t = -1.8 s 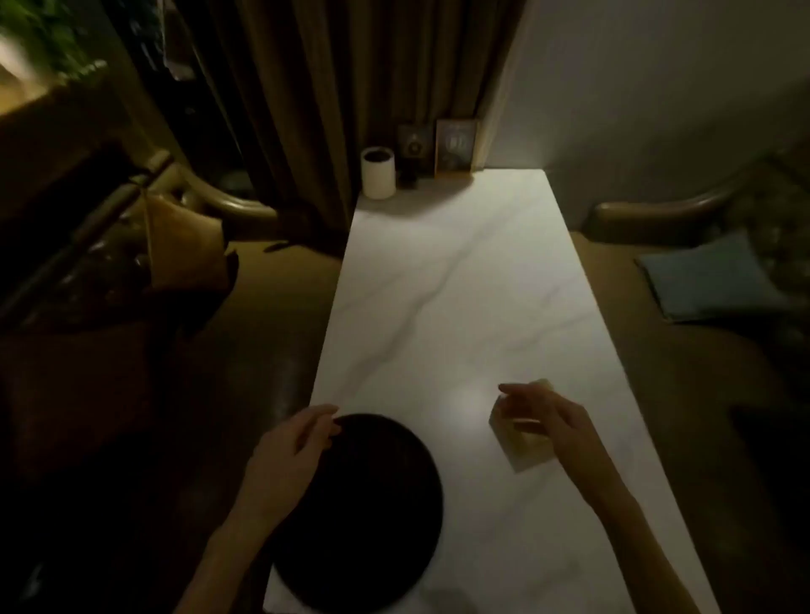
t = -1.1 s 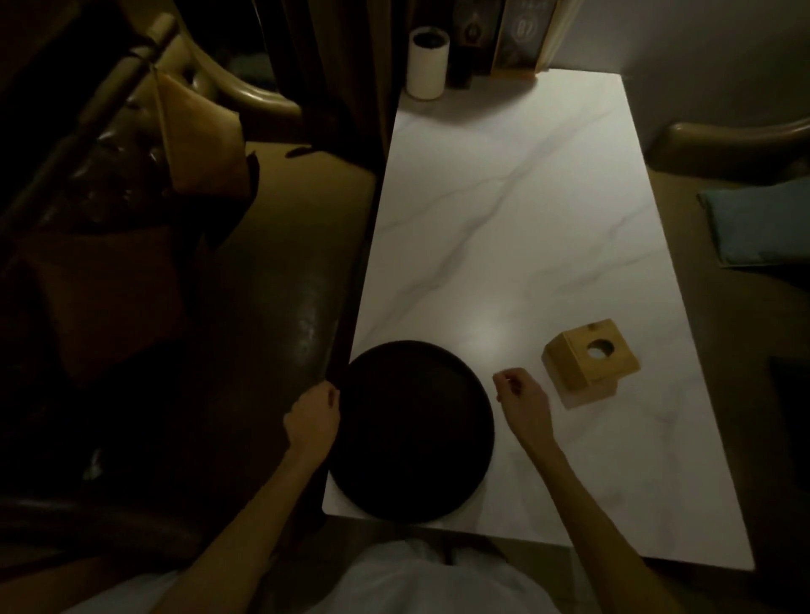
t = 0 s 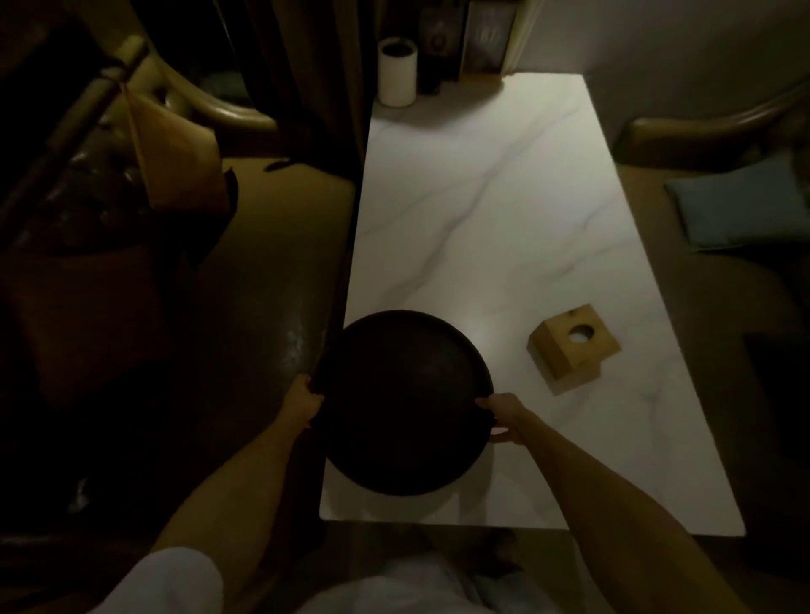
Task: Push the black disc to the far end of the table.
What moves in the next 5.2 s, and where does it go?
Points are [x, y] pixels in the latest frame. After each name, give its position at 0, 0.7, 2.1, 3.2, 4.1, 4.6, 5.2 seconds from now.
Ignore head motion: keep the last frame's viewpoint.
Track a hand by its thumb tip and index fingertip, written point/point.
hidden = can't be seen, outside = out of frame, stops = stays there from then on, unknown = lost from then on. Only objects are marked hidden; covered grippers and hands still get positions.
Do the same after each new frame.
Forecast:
round black tray: [402, 401] [707, 298] [616, 291] [572, 221] [517, 117] [480, 146] [479, 152]
left hand: [321, 399]/[314, 386] [632, 323]/[585, 312] [643, 345]/[603, 356] [608, 236]/[581, 256] [510, 109]/[497, 113] [468, 136]/[456, 140] [483, 134]/[460, 139]
right hand: [477, 405]/[482, 407] outside [682, 219]/[666, 188] [628, 143]/[609, 127] [556, 62]/[551, 58] [512, 97]/[513, 93] [513, 112]/[506, 102]

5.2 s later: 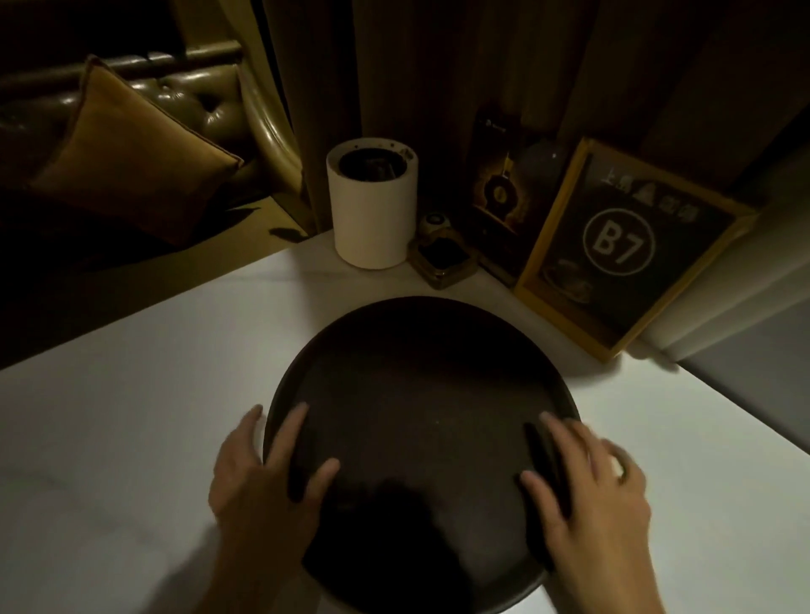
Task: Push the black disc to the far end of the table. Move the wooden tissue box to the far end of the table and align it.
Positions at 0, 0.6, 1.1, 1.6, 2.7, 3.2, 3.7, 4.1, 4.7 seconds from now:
round black tray: [423, 458] [446, 443] [452, 435] [453, 430] [447, 406] stops
left hand: [347, 463]/[308, 416] [404, 488]/[363, 411] [411, 478]/[372, 411] [415, 474]/[368, 405] outside unknown
right hand: [524, 473]/[542, 426] [508, 478]/[532, 424] [516, 473]/[537, 420] [513, 478]/[542, 419] outside unknown

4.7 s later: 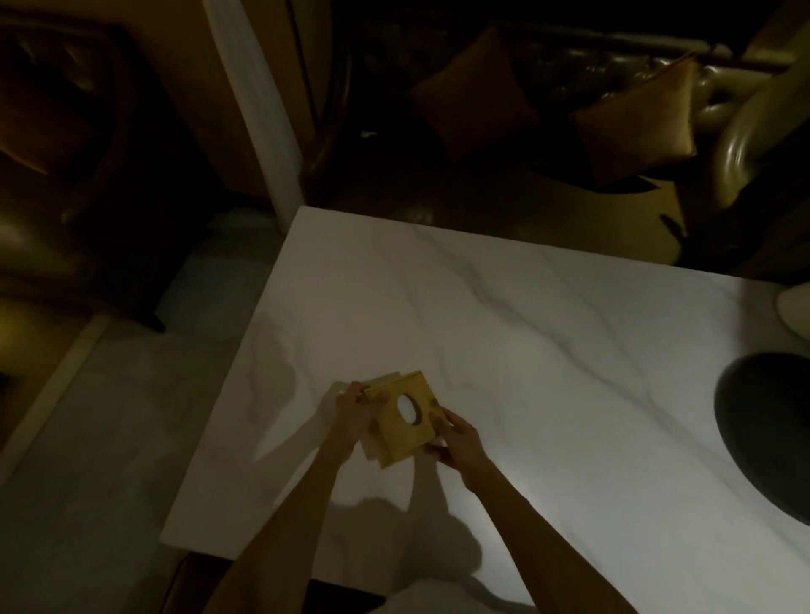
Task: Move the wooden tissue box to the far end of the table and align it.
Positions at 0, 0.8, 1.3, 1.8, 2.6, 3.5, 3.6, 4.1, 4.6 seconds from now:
wooden tissue box: [401, 417] [682, 408] [802, 488] outside outside outside stops
left hand: [390, 393]/[377, 395] [800, 446]/[748, 416] outside outside outside outside outside outside outside
right hand: [430, 415]/[430, 413] outside/[801, 440] outside outside outside outside outside outside outside

